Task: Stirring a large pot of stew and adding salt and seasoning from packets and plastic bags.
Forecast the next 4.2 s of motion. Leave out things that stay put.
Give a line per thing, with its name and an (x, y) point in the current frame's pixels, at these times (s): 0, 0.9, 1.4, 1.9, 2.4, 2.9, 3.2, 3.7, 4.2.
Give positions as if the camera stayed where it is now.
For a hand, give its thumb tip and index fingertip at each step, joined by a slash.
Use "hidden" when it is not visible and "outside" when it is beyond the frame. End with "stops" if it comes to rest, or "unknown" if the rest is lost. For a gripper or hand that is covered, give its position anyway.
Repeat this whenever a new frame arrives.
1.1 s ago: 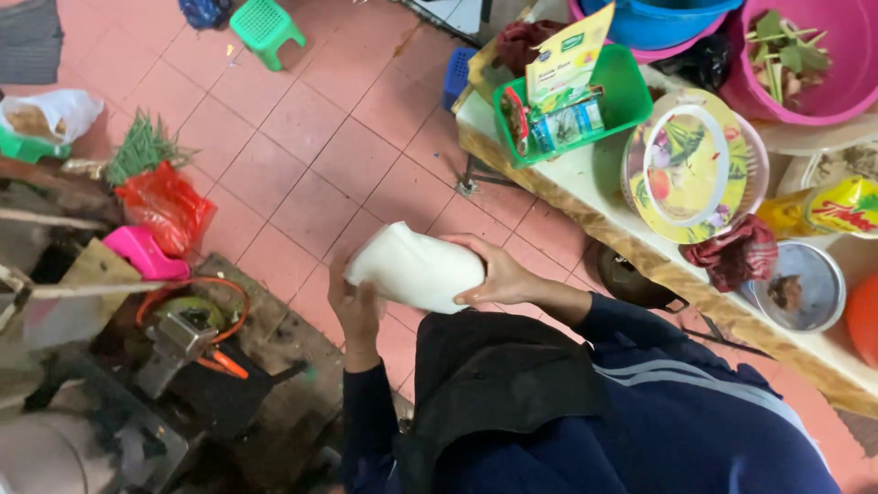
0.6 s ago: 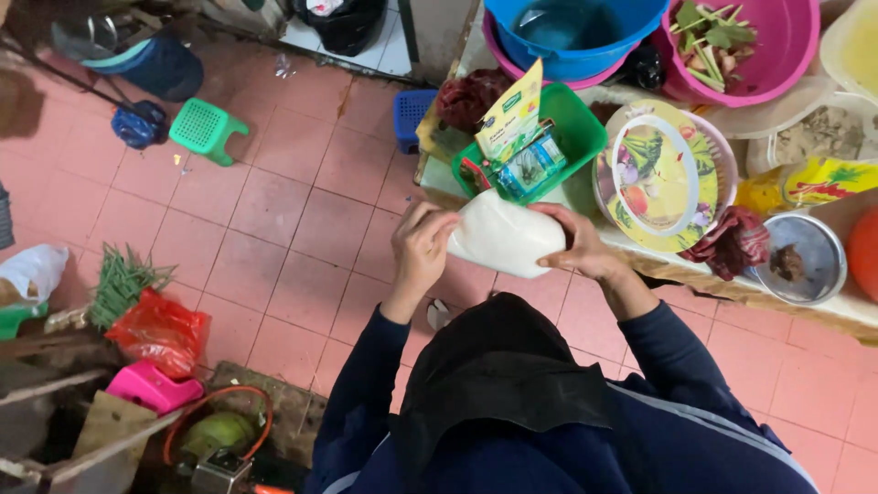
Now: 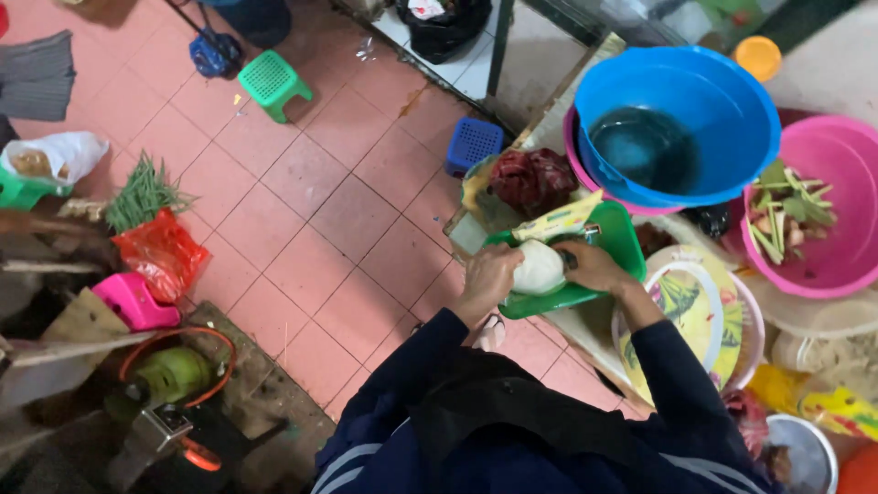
white plastic bag of salt: (536, 268) (611, 219) hidden hidden hidden hidden hidden hidden hidden
small silvery seasoning packet: hidden (419, 174) (430, 148) (439, 128) (440, 187) hidden hidden hidden hidden
left hand: (514, 263)/(517, 262) (306, 227)/(298, 220) (197, 292)/(190, 267) (197, 274)/(170, 206) (160, 188)/(137, 120) (255, 123)/(267, 108) (371, 186)/(383, 183) (364, 138)/(366, 137) (393, 109)/(396, 91)
right hand: (562, 276)/(551, 247) (431, 195)/(421, 186) (505, 237)/(511, 234) (436, 151)/(433, 145) (437, 192)/(436, 187) (419, 176)/(413, 162) (401, 114)/(403, 116) outside outside

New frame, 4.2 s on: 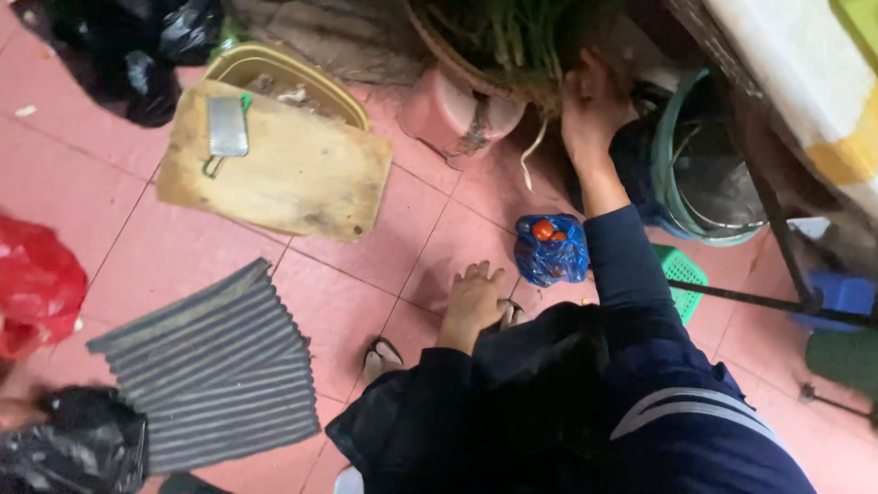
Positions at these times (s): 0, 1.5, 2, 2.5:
woven tray of chili peppers: hidden (599, 332) outside outside
left hand: (505, 301)/(502, 269) (445, 416)/(437, 354) outside outside
right hand: (577, 75)/(592, 52) (799, 352)/(860, 333) outside/(629, 488) (516, 457)/(522, 448)

